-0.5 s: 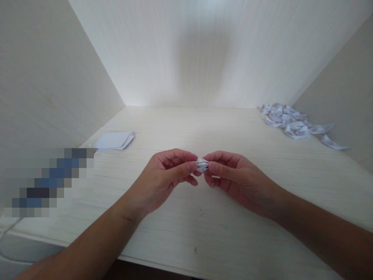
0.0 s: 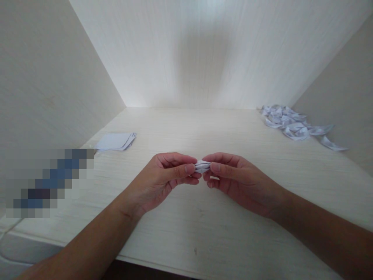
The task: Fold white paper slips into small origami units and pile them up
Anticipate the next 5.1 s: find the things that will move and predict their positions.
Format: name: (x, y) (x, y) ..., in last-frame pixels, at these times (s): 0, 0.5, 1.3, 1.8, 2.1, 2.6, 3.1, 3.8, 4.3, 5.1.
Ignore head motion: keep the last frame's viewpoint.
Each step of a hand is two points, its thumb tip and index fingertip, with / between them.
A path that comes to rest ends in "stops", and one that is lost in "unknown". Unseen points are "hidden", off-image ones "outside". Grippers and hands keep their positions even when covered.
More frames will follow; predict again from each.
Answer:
small folded white origami boat: (202, 166) (202, 171) (199, 176) (199, 174) (199, 175) (199, 177) (201, 175) (203, 172) (204, 171) (207, 165)
left hand: (198, 164)/(198, 160) (200, 170)/(199, 163) (199, 177)/(197, 167) (199, 177)/(197, 167) (201, 177)/(197, 168) (202, 178)/(199, 171) (205, 179)/(201, 170) (207, 174)/(199, 165) (209, 171)/(201, 165) (209, 164)/(203, 164)
right hand: (209, 165)/(202, 163) (207, 168)/(203, 164) (202, 178)/(202, 177) (199, 177)/(201, 177) (197, 178)/(201, 178) (195, 179)/(202, 179) (201, 174)/(200, 175) (203, 172)/(203, 174) (203, 171)/(202, 173) (211, 167)/(217, 181)

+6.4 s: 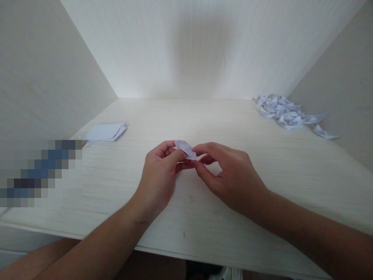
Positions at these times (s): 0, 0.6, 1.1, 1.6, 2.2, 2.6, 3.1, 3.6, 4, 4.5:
small folded white origami boat: (186, 150) (187, 154) (186, 171) (184, 178) (182, 175) (186, 171) (186, 163) (189, 161) stops
left hand: (192, 150)/(188, 146) (194, 157)/(192, 148) (194, 172)/(192, 170) (185, 178)/(184, 177) (183, 178)/(186, 171) (187, 174)/(186, 163) (195, 169)/(193, 161) (193, 163)/(190, 158) (191, 168)/(188, 163) (187, 155)/(185, 169)
right hand: (197, 161)/(190, 154) (204, 156)/(194, 157) (204, 162)/(194, 168) (203, 166)/(191, 175) (190, 176)/(185, 180) (192, 172)/(188, 180) (190, 164)/(196, 167) (188, 162)/(194, 163) (189, 160)/(195, 165) (194, 156)/(199, 168)

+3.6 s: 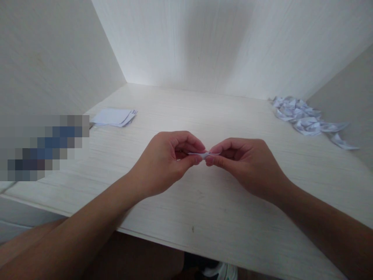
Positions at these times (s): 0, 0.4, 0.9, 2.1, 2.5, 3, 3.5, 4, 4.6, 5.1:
small folded white origami boat: (204, 156) (203, 156) (208, 152) (222, 138) (222, 136) (217, 136) (225, 141) (208, 160) stops
left hand: (209, 158)/(206, 153) (208, 163)/(202, 158) (210, 149)/(203, 164) (232, 134)/(233, 149) (226, 132)/(228, 147) (211, 126)/(215, 146) (212, 136)/(205, 167) (209, 164)/(209, 162) (197, 166)/(204, 164) (197, 165)/(203, 165)
right hand: (203, 157)/(208, 159) (206, 155)/(209, 161) (217, 151)/(217, 165) (239, 135)/(234, 152) (238, 128)/(226, 144) (233, 130)/(221, 147) (241, 138)/(238, 149) (215, 164)/(216, 165) (214, 166)/(213, 168) (213, 165)/(212, 167)

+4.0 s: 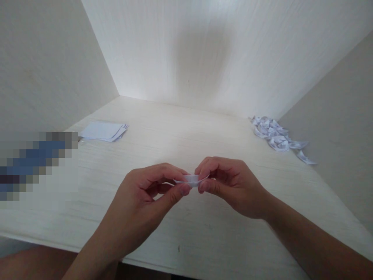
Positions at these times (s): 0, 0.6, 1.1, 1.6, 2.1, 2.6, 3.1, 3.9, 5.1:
small folded white origami boat: (192, 180) (190, 180) (190, 181) (189, 183) (187, 182) (190, 193) (191, 201) (189, 194) (191, 193)
left hand: (193, 184)/(193, 182) (183, 185)/(189, 184) (183, 185)/(188, 185) (183, 186)/(185, 188) (180, 187)/(183, 185) (186, 196)/(193, 198) (188, 204)/(194, 209) (186, 203)/(193, 198) (183, 198)/(192, 196)
right hand: (198, 184)/(199, 184) (197, 185)/(196, 188) (197, 184)/(195, 187) (192, 185)/(195, 188) (193, 190)/(194, 183) (195, 199)/(197, 192) (199, 199)/(202, 194) (200, 199)/(202, 197) (195, 196)/(193, 201)

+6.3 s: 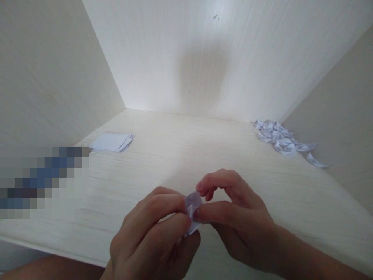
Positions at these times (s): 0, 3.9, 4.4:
right hand: (208, 207)/(194, 220) (131, 135)/(135, 127) (108, 149)/(107, 131)

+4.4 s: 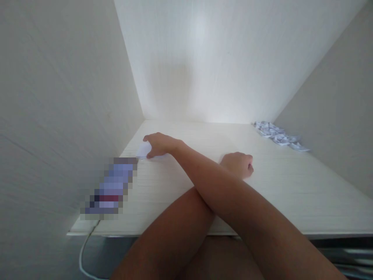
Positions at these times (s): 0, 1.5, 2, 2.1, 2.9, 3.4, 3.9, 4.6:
white paper slip: (147, 150) (197, 127) (236, 131) (237, 132) (221, 141) (222, 143) (237, 140) (240, 141)
left hand: (250, 165)/(250, 167) (250, 160)/(245, 154) (237, 140)/(230, 144) (234, 140)/(226, 144) (210, 132)/(206, 130) (215, 130)/(207, 130) (232, 131)/(223, 131) (238, 138)/(227, 130)
right hand: (150, 157)/(144, 141) (198, 125)/(201, 127) (240, 133)/(237, 138) (237, 135)/(234, 138) (231, 146)/(224, 135) (224, 153)/(219, 144) (230, 142)/(228, 143) (233, 138)/(230, 139)

